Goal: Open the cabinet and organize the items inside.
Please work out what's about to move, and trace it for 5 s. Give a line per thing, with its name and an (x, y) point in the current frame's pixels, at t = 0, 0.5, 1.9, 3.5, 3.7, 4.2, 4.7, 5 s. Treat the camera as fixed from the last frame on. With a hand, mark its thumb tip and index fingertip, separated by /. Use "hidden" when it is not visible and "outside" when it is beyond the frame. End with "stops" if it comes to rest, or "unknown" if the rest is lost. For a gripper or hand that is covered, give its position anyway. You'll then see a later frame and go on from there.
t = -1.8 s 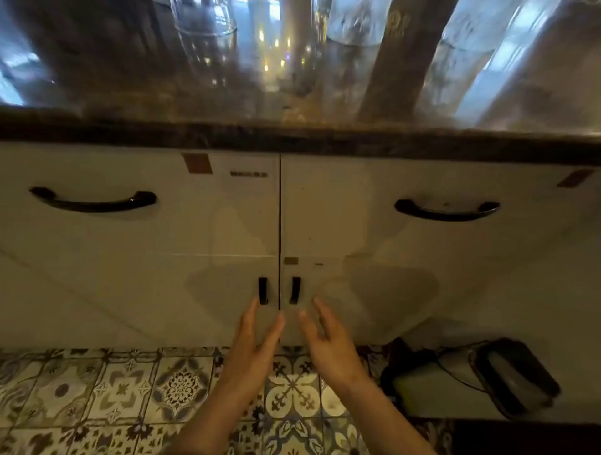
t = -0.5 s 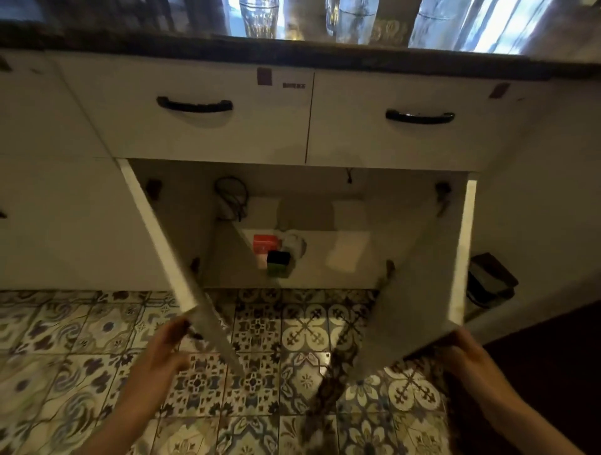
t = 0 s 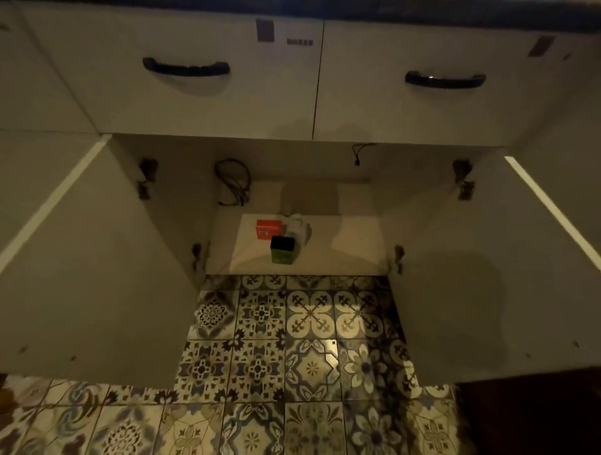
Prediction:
red box: (269, 229) (269, 229) (269, 229) (227, 231) (228, 231) (226, 231) (219, 229) (219, 229)
small white pill bottle: (286, 210) (286, 210) (286, 210) (230, 211) (221, 212) stops

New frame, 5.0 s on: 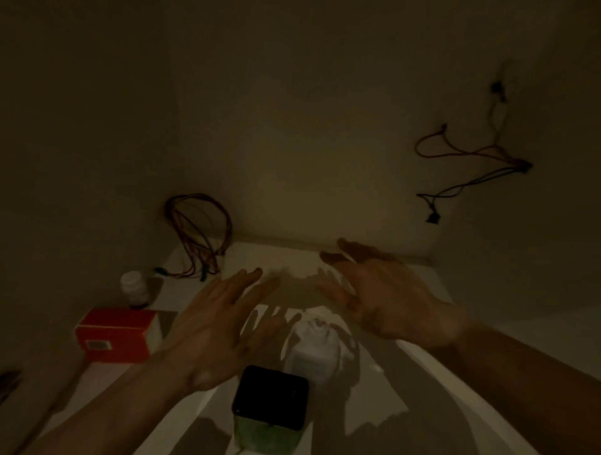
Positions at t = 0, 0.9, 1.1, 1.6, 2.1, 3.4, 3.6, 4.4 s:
green tin with black lid: (270, 408) (207, 411) (123, 437) (103, 422) (98, 416) (52, 397) stops
white pump bottle: (314, 352) (295, 349) (238, 347) (122, 344) (96, 338) (87, 339) stops
left hand: (279, 320)/(280, 272) (189, 446)/(220, 364) outside/(134, 382) outside/(68, 399) (7, 453)/(72, 393) (224, 373)/(217, 313) (291, 355)/(276, 305) (325, 350)/(302, 310)
right hand: (319, 280)/(320, 247) (291, 369)/(291, 323) (227, 363)/(231, 318) (99, 362)/(115, 313) (77, 358)/(95, 308) (271, 334)/(283, 304) (319, 336)/(331, 311) (349, 347)/(360, 328)

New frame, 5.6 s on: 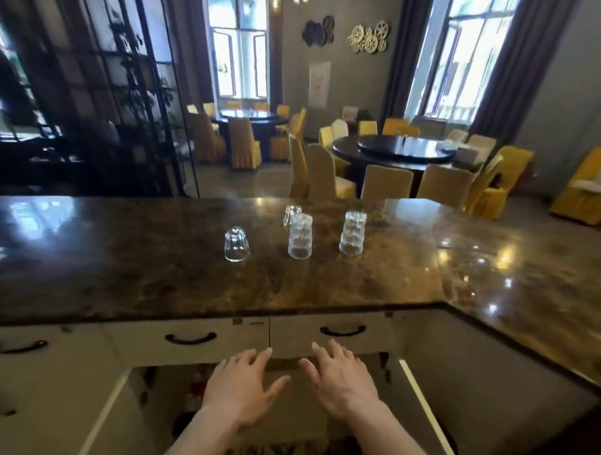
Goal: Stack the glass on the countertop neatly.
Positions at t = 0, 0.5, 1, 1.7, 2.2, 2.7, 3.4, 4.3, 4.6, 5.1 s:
short clear glass: (237, 244) (237, 244) (237, 244) (244, 229) (250, 219) (262, 229) (268, 230) stops
short clear glass: (292, 216) (292, 216) (292, 216) (292, 216) (292, 216) (292, 216) (297, 212) (322, 205) (322, 209) (320, 201)
tall textured glass: (300, 236) (300, 236) (300, 236) (305, 225) (306, 212) (302, 222) stops
tall textured glass: (353, 233) (353, 233) (353, 233) (353, 233) (353, 233) (353, 233) (361, 224) (360, 220) (360, 219) (353, 215)
left hand: (291, 374)/(273, 344) (252, 268)/(237, 233) (251, 259)/(241, 229) (239, 241)/(251, 236) (261, 223)/(247, 204) (274, 240)/(261, 219) (294, 214)/(309, 193) (326, 213)/(321, 198) (324, 221)/(322, 203) (299, 198)/(295, 189)
right hand: (301, 358)/(314, 342) (281, 257)/(297, 241) (271, 248)/(285, 232) (303, 243)/(296, 233) (294, 227)/(304, 203) (290, 236)/(301, 212) (339, 228)/(341, 223) (344, 231)/(361, 212) (345, 231)/(361, 209) (353, 192)/(366, 181)

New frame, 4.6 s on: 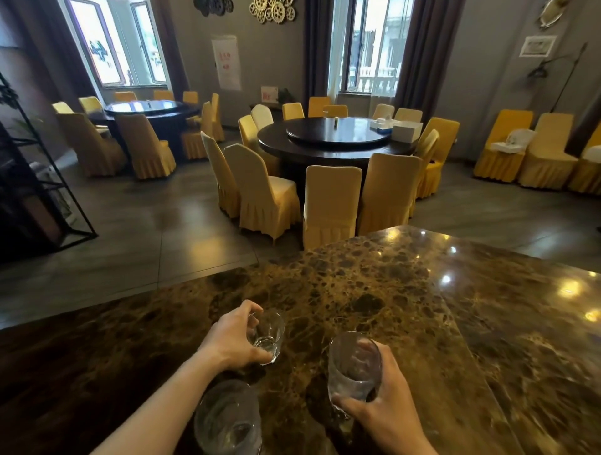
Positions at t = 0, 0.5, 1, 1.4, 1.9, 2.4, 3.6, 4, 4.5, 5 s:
short clear glass: (266, 336) (260, 338) (258, 342) (179, 357) (115, 418) (112, 421) (119, 418) stops
tall textured glass: (228, 419) (228, 419) (228, 419) (228, 419) (228, 419) (228, 419) (243, 434) outside (258, 437) (255, 422)
tall textured glass: (353, 373) (340, 377) (340, 377) (340, 377) (340, 377) (340, 377) (343, 380) (240, 370) (210, 363) (209, 356)
left hand: (276, 358)/(263, 310) (210, 356)/(200, 314) outside/(157, 393) outside/(157, 437) outside/(145, 454) outside (262, 446)/(244, 368) outside/(258, 418) outside/(253, 379) (272, 445)/(248, 369)
right hand: (328, 408)/(350, 345) (336, 350)/(355, 300) (259, 360)/(243, 308) (180, 374)/(164, 317) (121, 438)/(98, 380) (111, 441)/(96, 373) (330, 389)/(315, 329) (233, 380)/(215, 322) (206, 370)/(184, 324) (207, 372)/(183, 324)

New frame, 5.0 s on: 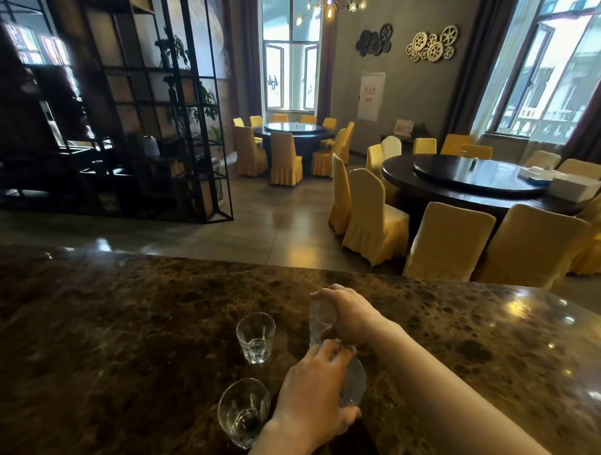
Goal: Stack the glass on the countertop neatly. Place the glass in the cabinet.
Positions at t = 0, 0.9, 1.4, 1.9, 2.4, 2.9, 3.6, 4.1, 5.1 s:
short clear glass: (244, 413) (244, 413) (255, 407) (260, 406) (239, 401) (175, 379) outside outside outside
short clear glass: (255, 338) (255, 338) (251, 339) (247, 341) (246, 331) (238, 384) outside outside outside
tall textured glass: (349, 387) (330, 396) stops
left hand: (362, 407)/(356, 341) (279, 434)/(265, 357) (251, 403)/(278, 360) (255, 396)/(276, 374) (241, 394)/(260, 372) (184, 410)/(197, 340) outside outside outside
right hand: (320, 333)/(311, 292) (291, 324)/(289, 287) (261, 354)/(240, 306) (255, 347)/(232, 317) (252, 344)/(237, 306) (243, 405)/(232, 342) outside outside outside

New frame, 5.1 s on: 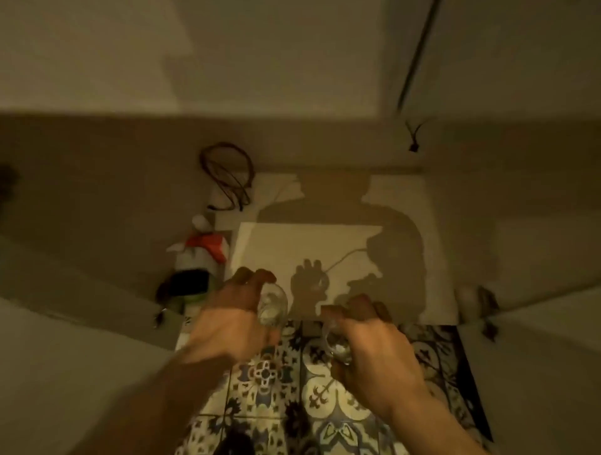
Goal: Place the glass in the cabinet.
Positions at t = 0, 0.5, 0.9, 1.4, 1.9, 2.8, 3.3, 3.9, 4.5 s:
short clear glass: (271, 305) hidden hidden hidden hidden (295, 242) (295, 242) hidden hidden
short clear glass: (338, 341) hidden hidden hidden hidden (291, 277) (291, 277) hidden hidden

